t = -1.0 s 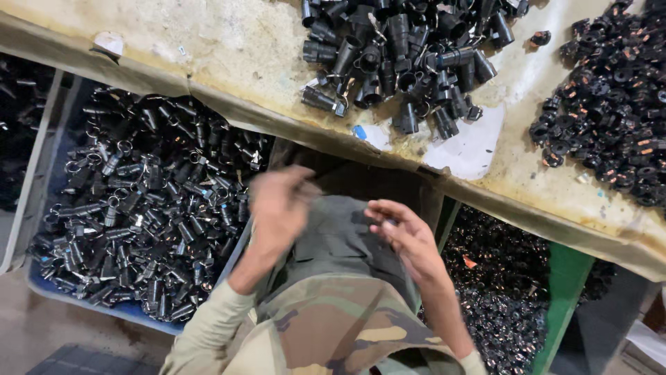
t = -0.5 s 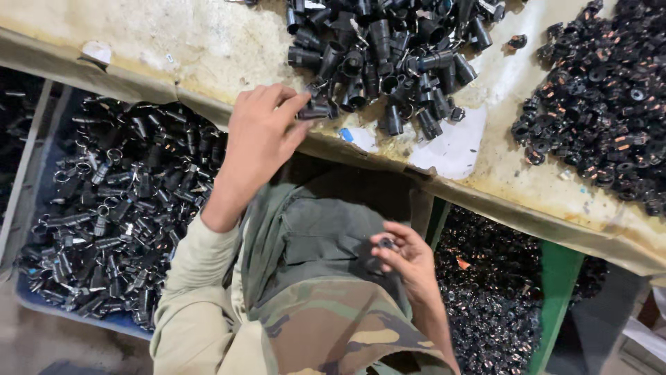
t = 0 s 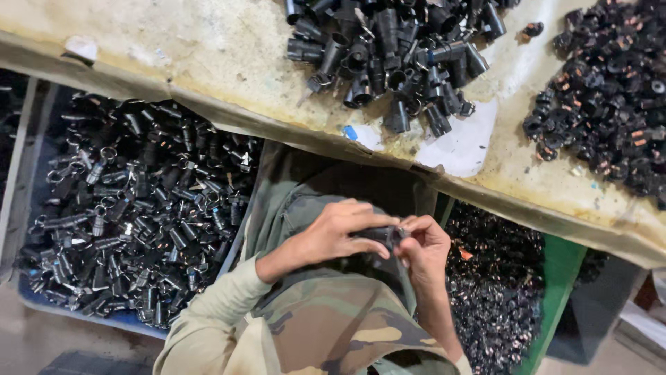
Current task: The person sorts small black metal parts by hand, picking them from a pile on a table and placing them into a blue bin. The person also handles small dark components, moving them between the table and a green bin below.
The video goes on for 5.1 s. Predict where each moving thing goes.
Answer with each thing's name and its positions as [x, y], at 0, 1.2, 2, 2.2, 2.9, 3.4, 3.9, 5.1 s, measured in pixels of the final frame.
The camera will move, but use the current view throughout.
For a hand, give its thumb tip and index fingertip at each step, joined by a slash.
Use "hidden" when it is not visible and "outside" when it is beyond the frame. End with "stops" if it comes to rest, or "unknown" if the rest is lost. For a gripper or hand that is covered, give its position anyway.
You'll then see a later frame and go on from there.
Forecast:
handful of small black switch caps: hidden hidden hidden hidden [462, 266] [433, 263] [437, 252] [445, 258]
left hand: [381, 252]/[392, 215] [189, 198]/[175, 179] [256, 177]/[255, 166] [331, 176]/[336, 162] [419, 148]/[443, 131] [474, 131]/[500, 110] [466, 30]/[494, 21] [484, 50]/[493, 22]
right hand: [394, 235]/[399, 228] [477, 200]/[522, 210] [505, 233]/[511, 227] [524, 248]/[526, 236] [480, 254]/[474, 242] [448, 246]/[445, 236] [433, 243]/[435, 234] [464, 251]/[444, 236]

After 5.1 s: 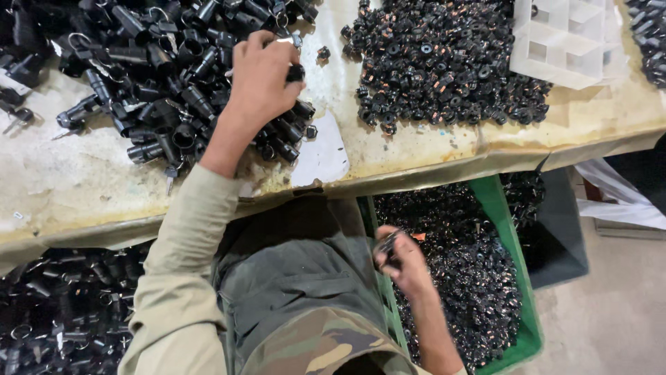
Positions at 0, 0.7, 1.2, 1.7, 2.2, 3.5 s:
handful of small black switch caps: [388, 250] [318, 273] [317, 262] [321, 265] [328, 268] [319, 254]
black cylindrical lock barrel: [292, 73] [266, 264] [272, 270] [273, 270] [271, 267] hidden
left hand: [300, 81]/[291, 61] [288, 265]/[281, 239] [293, 270]/[283, 245] [292, 269]/[282, 245] [282, 267]/[274, 248] [249, 281]/[237, 261]
right hand: [397, 236]/[379, 232] [315, 256]/[303, 249] [318, 254]/[304, 248] [326, 250]/[310, 250] [334, 252]/[313, 251] [308, 256]/[301, 250]

